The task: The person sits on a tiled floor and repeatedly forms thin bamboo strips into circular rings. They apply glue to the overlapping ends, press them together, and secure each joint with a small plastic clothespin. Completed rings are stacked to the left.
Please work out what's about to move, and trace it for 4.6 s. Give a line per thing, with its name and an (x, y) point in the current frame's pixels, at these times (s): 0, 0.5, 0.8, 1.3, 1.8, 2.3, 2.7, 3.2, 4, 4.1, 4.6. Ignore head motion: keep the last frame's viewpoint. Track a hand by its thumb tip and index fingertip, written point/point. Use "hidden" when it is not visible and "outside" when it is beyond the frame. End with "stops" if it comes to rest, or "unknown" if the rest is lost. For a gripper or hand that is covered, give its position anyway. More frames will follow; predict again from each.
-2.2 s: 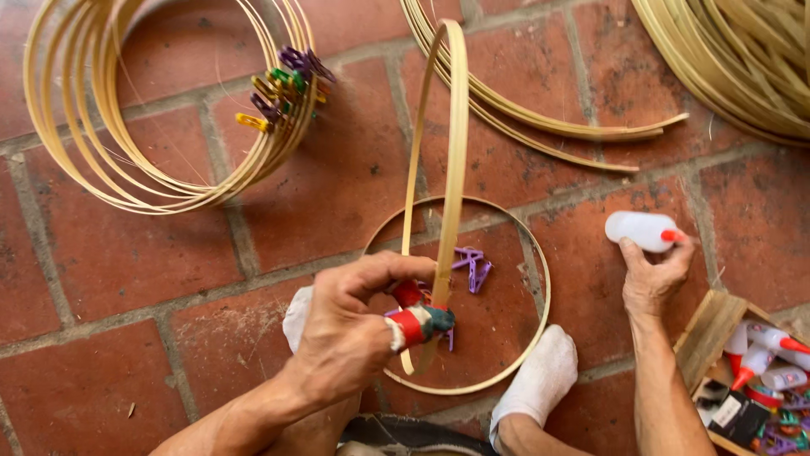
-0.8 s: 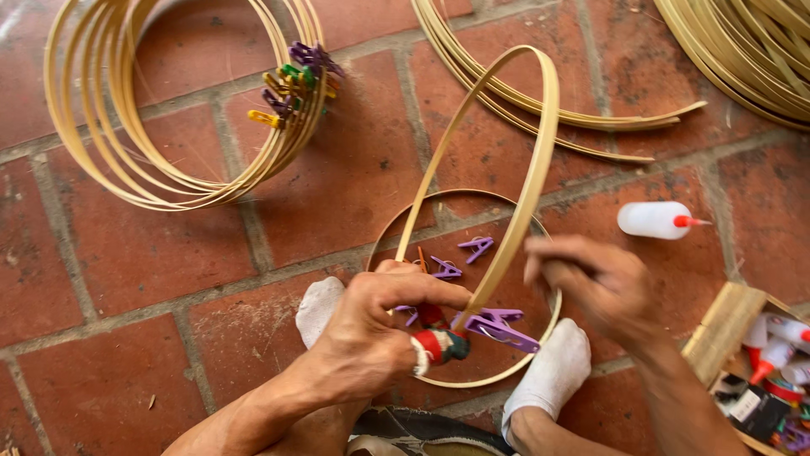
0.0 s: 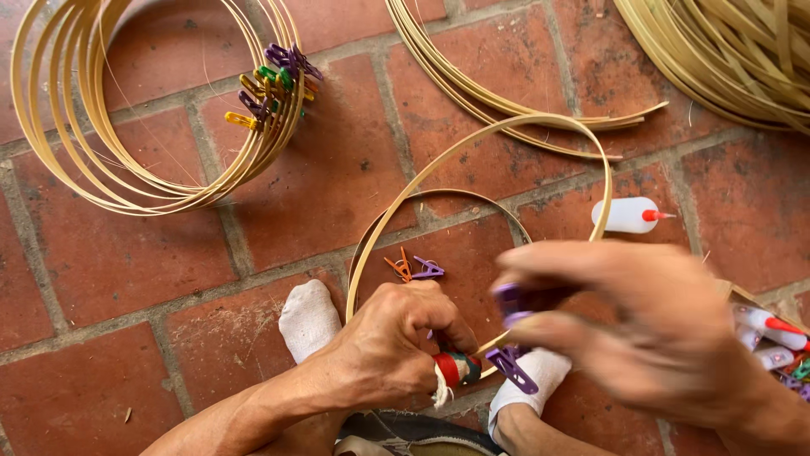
thin bamboo strip: (481, 241) (454, 204) outside (159, 96) (134, 93) (134, 93) (134, 93) hidden hidden hidden hidden
thin bamboo strip: hidden hidden hidden (497, 118) (500, 122) (456, 150) (409, 317) (376, 385) (411, 401) (403, 405) (418, 408)
bamboo template ring: (443, 281) (443, 281) (443, 281) (443, 281) (443, 281) (443, 281) (443, 281) (443, 281) (443, 292) stops
purple plastic clothespin: (511, 369) (471, 325) hidden (259, 128) (246, 125) (246, 125) (246, 125) (246, 125) hidden hidden hidden
purple plastic clothespin: (511, 301) (428, 283) outside hidden hidden hidden hidden hidden hidden hidden hidden
left hand: (468, 371)/(469, 350) (448, 336)/(455, 306) (79, 257)/(65, 238) (243, 148)/(252, 149) (325, 195)/(342, 200) (390, 150)/(398, 148) (344, 84)/(341, 69) (323, 208)/(317, 185) (353, 249)/(356, 227) (349, 258)/(354, 236) (469, 235)/(469, 241)
right hand: (533, 330)/(536, 265) (616, 263)/(629, 194) (597, 200)/(587, 197) (602, 145)/(596, 155) (644, 156)/(649, 157) (621, 215)/(625, 206) (639, 259)/(646, 236) (532, 272)/(541, 247) (525, 248)/(515, 242) (514, 250)/(506, 245) (501, 255)/(499, 251)

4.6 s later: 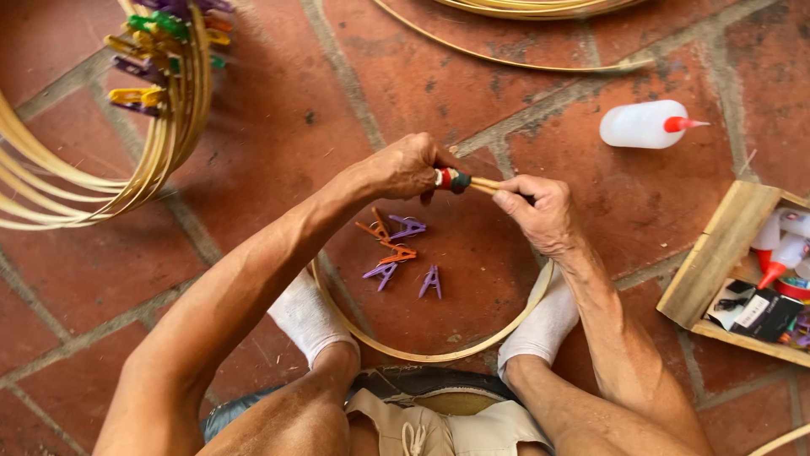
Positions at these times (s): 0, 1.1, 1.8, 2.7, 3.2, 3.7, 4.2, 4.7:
white glue bottle with red nozzle: (644, 125) (644, 125) (644, 125) (644, 125) (598, 150) (527, 270) (565, 286) (590, 147)
thin bamboo strip: (428, 357) (431, 374) (479, 231) (347, 96) (358, 118) (365, 120) (370, 133) (372, 130)
left hand: (458, 180)/(460, 185) (389, 157)/(405, 156) (458, 364)/(480, 321) (368, 244)/(357, 190) (376, 276)/(367, 218) (399, 302)/(396, 243) (409, 307)/(407, 247) (388, 310)/(379, 247)
right hand: (498, 195)/(496, 190) (551, 216)/(541, 215) (514, 333)/(518, 320) (632, 155)/(692, 129) (576, 174)/(636, 114) (529, 290)/(529, 208) (560, 294)/(537, 237) (568, 167)/(613, 110)

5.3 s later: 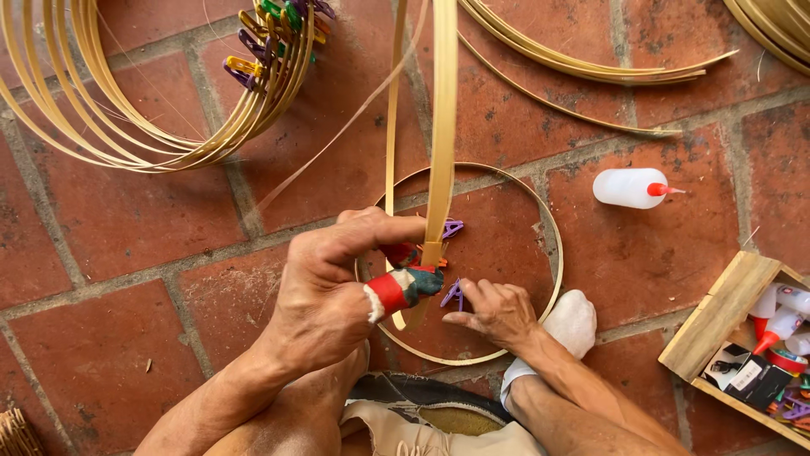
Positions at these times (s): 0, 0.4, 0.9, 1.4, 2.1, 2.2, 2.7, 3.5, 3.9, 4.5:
thin bamboo strip: (424, 146) (411, 148) (425, 165) (423, 161) (455, 205) (459, 220) (399, 194) (135, 46) (118, 43) (118, 43)
thin bamboo strip: (532, 95) (532, 95) (532, 95) (532, 95) (532, 95) (532, 95) (532, 95) (532, 95) (486, 42) (398, 333)
purple plastic clothespin: (453, 295) (461, 275) (479, 295) (472, 294) (487, 327) (490, 339) (500, 290) (248, 83) (227, 79) (227, 79)
purple plastic clothespin: (449, 229) (449, 229) (449, 229) (449, 229) (640, 237) (532, 283) (460, 226) (240, 84) (218, 77) (218, 77)
left hand: (421, 287)/(428, 237) (427, 294)/(436, 245) (442, 305)/(454, 263) (433, 307)/(447, 266) (455, 319)/(461, 298) (460, 324)/(468, 305) (479, 280)/(483, 257) (254, 112)/(250, 111) (227, 138)/(231, 127) (329, 118)/(327, 96)
right hand: (454, 312)/(473, 289) (465, 291)/(460, 276) (516, 315)/(489, 281) (516, 293)/(496, 256) (627, 241)/(619, 197) (561, 295)/(548, 250) (527, 221)/(521, 177) (587, 132)/(574, 141) (586, 112)/(587, 116) (587, 289)/(603, 265)

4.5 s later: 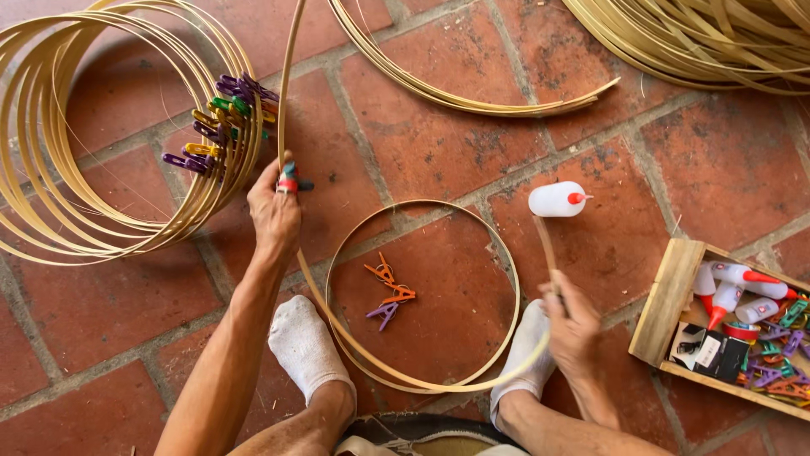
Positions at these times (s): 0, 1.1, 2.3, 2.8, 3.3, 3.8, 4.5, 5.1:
thin bamboo strip: (367, 355) (389, 364) (438, 366) (439, 354) (447, 395) (440, 332) (417, 139) (363, 149)
bamboo template ring: (423, 295) (415, 278) (436, 281) stops
left hand: (290, 177)/(287, 159) (311, 230)/(306, 204) (444, 245)/(451, 244) (429, 189)/(441, 184) (441, 303)/(468, 286) (452, 371)/(487, 324) (438, 281)/(439, 262) (388, 276)/(382, 222)
right hand: (555, 292)/(563, 266) (515, 249)/(510, 236) (471, 253)/(470, 253) (485, 227)/(482, 224) (510, 320)/(501, 315) (511, 354)/(512, 347) (531, 262)/(530, 236) (550, 202)/(579, 182)

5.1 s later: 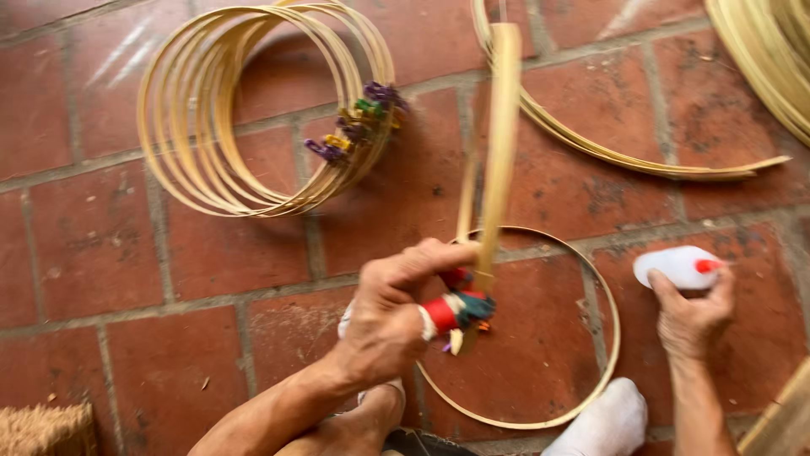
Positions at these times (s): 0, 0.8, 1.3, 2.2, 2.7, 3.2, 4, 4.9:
white glue bottle with red nozzle: (677, 267) (590, 406) (658, 372) (685, 400) (721, 289) (707, 303) stops
thin bamboo strip: (491, 184) (546, 227) (522, 206) (512, 227) (520, 210) (497, 199) (524, 164) (500, 178)
orange plastic clothespin: (469, 317) (469, 317) (469, 317) (469, 317) (469, 317) (469, 317) (562, 301) (529, 311)
left hand: (474, 309)/(482, 255) (526, 345)/(542, 289) (524, 350)/(541, 299) (523, 366)/(541, 305) (487, 337)/(499, 289) (463, 331)/(472, 295) (515, 327)/(524, 288) (477, 316)/(506, 290)
right hand: (649, 273)/(692, 261) (564, 445)/(595, 354) (621, 394)/(680, 321) (645, 406)/(668, 342) (705, 298)/(757, 284) (515, 341)/(509, 333) (595, 322)/(592, 288) (469, 310)/(474, 284)

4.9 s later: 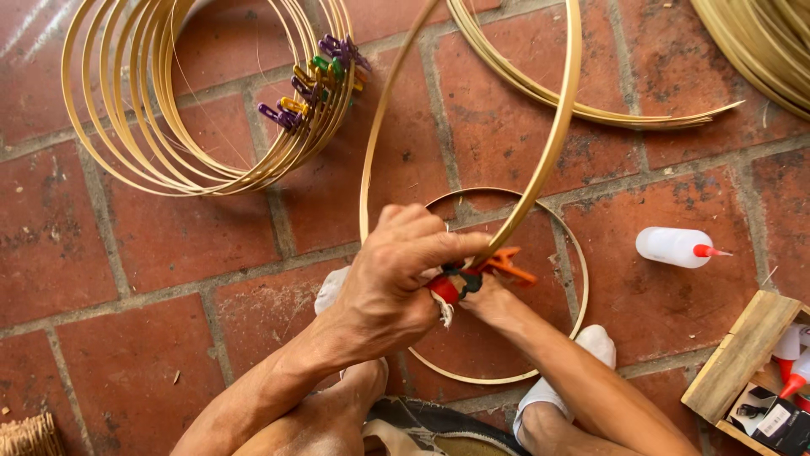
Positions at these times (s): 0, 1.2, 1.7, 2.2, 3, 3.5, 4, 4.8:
thin bamboo strip: (471, 127) (442, 115) (162, 84) (172, 85) (172, 85) hidden hidden hidden
thin bamboo strip: hidden hidden (519, 82) (492, 81) (433, 345) (406, 368) (433, 383) (443, 407)
bamboo template ring: (491, 285) (491, 285) (491, 285) (491, 285) (491, 285) (491, 285) (477, 276) (478, 296)
orange plastic clothespin: (509, 265) (381, 314) (268, 133) (262, 117) stops
orange plastic clothespin: hidden (272, 286) (259, 132) (252, 118) (252, 118) hidden hidden hidden
left hand: (457, 277)/(485, 246) (381, 315)/(286, 145) (248, 142)/(239, 81) (217, 165)/(194, 125) (339, 135)/(332, 112) (347, 176)/(344, 157) (380, 172)/(385, 147) (485, 243)/(502, 240)
right hand: (449, 278)/(452, 252) (650, 236)/(659, 185) (621, 169)/(612, 175) (626, 132)/(618, 134) (685, 323)/(694, 303) (580, 262)/(585, 246) (577, 267)/(575, 253) (536, 269)/(534, 259)

